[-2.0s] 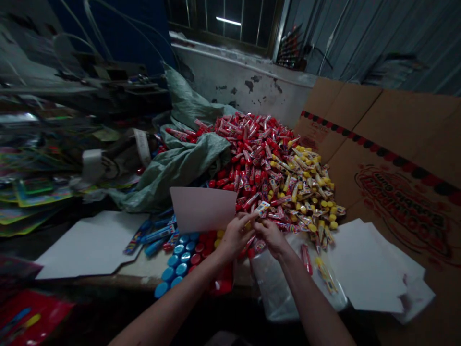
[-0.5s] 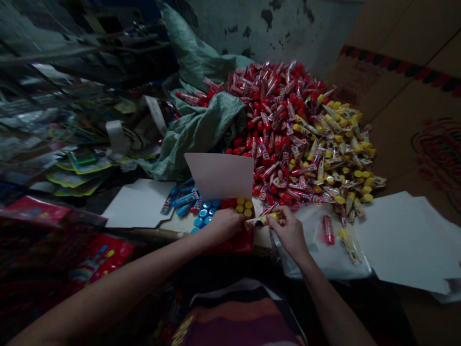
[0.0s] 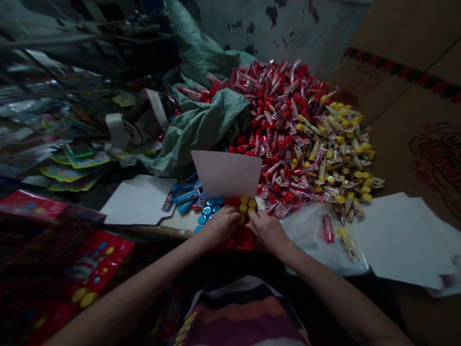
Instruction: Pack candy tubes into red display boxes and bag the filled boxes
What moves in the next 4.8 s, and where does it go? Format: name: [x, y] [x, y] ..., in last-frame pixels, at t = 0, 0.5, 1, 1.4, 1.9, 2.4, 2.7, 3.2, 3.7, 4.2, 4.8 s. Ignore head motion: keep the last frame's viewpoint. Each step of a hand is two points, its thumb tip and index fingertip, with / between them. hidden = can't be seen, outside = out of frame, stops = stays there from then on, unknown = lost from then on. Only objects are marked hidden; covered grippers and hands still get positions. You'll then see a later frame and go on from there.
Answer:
yellow candy tube: hidden hidden hidden hidden [293, 180] [261, 196] [263, 192] [261, 200] [227, 212] stops
yellow candy tube: hidden hidden hidden hidden [301, 192] [281, 205] [274, 204] [263, 219] [253, 229] [255, 233] [246, 234]
left hand: [242, 219]/[243, 222] [239, 215]/[241, 219] [228, 221]/[239, 218] [233, 223]/[240, 218] [267, 208]/[266, 191] [262, 208]/[257, 202] [257, 206]/[259, 201] [263, 212]/[258, 202] [222, 213]/[221, 209] [241, 218]/[239, 214] [237, 220]/[237, 215]
right hand: [249, 224]/[251, 220] [245, 220]/[250, 211] [309, 169]/[316, 162] [317, 168]/[319, 160] [297, 179]/[305, 166] [277, 200]/[292, 184] [249, 232]/[257, 202] [275, 204]/[273, 197] [263, 219]/[266, 218] [269, 225]/[267, 221] [244, 238]/[239, 230]

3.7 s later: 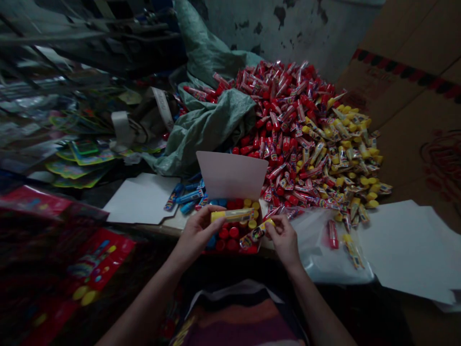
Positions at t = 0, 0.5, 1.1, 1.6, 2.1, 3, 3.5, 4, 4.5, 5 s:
yellow candy tube: [230, 215] [235, 215] [232, 217] [234, 217] [234, 217] [243, 241] [242, 243] [241, 246] [245, 237] [244, 236]
yellow candy tube: [256, 234] [258, 237] [249, 238] [245, 242] [243, 241] [264, 227] [250, 230] [247, 228] stops
left hand: [227, 217]/[225, 212] [245, 222]/[242, 217] [241, 224]/[241, 219] [244, 225]/[242, 220] [243, 225]/[241, 221] [254, 245]/[255, 234] [237, 252]/[247, 245] [234, 254]/[243, 249] [243, 241]/[249, 231] [242, 240]/[248, 229]
right hand: [267, 223]/[269, 222] [272, 229]/[270, 226] [247, 242]/[242, 234] [244, 242]/[242, 240] [243, 247]/[241, 246] [263, 226]/[264, 212] [247, 233]/[244, 223] [243, 238]/[239, 231] [325, 182]/[320, 176] [327, 186]/[327, 186]

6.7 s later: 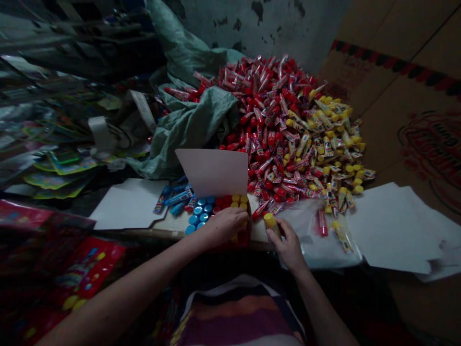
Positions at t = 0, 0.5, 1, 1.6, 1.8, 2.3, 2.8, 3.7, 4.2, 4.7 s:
red display box with lid: [219, 221] [219, 221] [219, 221] [219, 221] [219, 221] [219, 221] [219, 221] [217, 225] [232, 231] [228, 239]
yellow candy tube: [243, 215] [244, 220] [243, 218] hidden hidden hidden hidden [254, 236] stops
yellow candy tube: [272, 231] [274, 232] [274, 243] [259, 235] [258, 234] [248, 237] [241, 240] [250, 251] stops
left hand: [244, 225]/[247, 226] [243, 230]/[247, 231] [245, 228]/[249, 227] [238, 232]/[248, 226] [238, 233]/[248, 226] [237, 234]/[248, 227] [235, 233]/[247, 226] [183, 208]/[197, 197] [208, 206]/[215, 197] [192, 183]/[205, 173]
right hand: [269, 230]/[269, 221] [278, 226]/[284, 213] [273, 232]/[278, 226] [265, 231]/[266, 230] [257, 232]/[261, 230] [246, 239]/[250, 230] [235, 242]/[237, 233] [249, 209]/[244, 200] [261, 218]/[247, 210] [263, 199]/[266, 183]

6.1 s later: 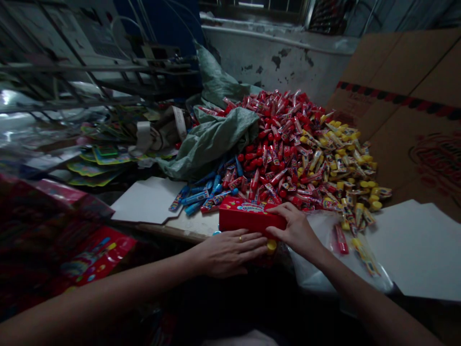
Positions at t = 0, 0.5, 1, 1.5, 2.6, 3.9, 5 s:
red display box with lid: [249, 229] [245, 231] [245, 228] [243, 221] [238, 224] stops
clear plastic bag: hidden hidden hidden hidden [318, 245] [231, 173] [246, 171]
left hand: [247, 276]/[272, 253] [243, 288]/[268, 269] [228, 257]/[241, 219] [231, 249]/[235, 222] [220, 223]/[228, 208] [241, 158]/[235, 166] [237, 151]/[233, 161]
right hand: [270, 227]/[265, 213] [271, 234]/[263, 220] [253, 259]/[250, 222] [242, 247]/[245, 225] [326, 252]/[322, 257] [284, 148]/[287, 128] [264, 163]/[262, 154]

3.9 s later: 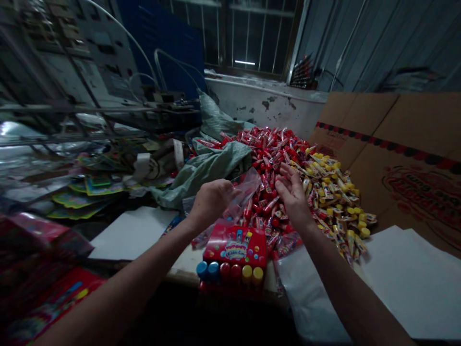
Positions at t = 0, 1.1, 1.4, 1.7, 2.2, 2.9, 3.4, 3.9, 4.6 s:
clear plastic bag: [229, 207] [243, 205] [246, 207] [241, 201] [226, 208] [210, 212] [189, 230] [187, 231] [171, 234]
left hand: [239, 191]/[233, 198] [236, 186]/[231, 195] [243, 192]/[233, 194] [221, 193]/[220, 200] [197, 203]/[198, 201] [178, 219]/[175, 221] [153, 252]/[154, 256] [145, 251]/[143, 241] [149, 259]/[151, 256]
right hand: [276, 183]/[278, 166] [259, 196]/[257, 187] [252, 186]/[252, 189] [252, 190]/[253, 194] [241, 191]/[240, 197] [235, 188]/[233, 191] [226, 210]/[218, 212] [223, 217]/[216, 217] [212, 210]/[213, 218]

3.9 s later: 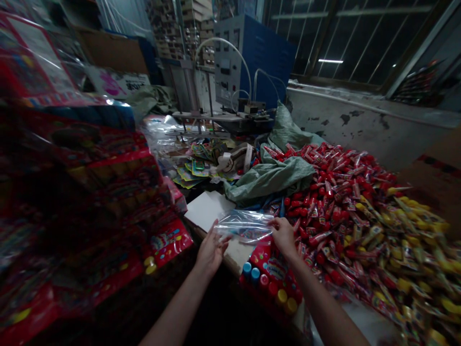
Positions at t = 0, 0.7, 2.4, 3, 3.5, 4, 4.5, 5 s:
red display box with lid: [273, 276] [273, 276] [276, 280] [267, 291] [267, 308] [267, 315] [270, 308] [265, 316]
clear plastic bag: [245, 227] [237, 226] [241, 253] [261, 236] [275, 252] [277, 255] [280, 250] [274, 273]
left hand: [218, 229]/[217, 220] [222, 239]/[222, 236] [240, 273]/[238, 287] [243, 244]/[241, 251] [260, 255]/[258, 260] [253, 258]/[255, 257] [260, 252]/[258, 259] [237, 305]/[244, 303]
right hand: [274, 228]/[268, 225] [269, 220]/[266, 226] [264, 238]/[264, 242] [279, 248]/[276, 256] [296, 276]/[289, 287] [299, 289]/[294, 280] [307, 274]/[302, 276] [307, 337]/[298, 326]

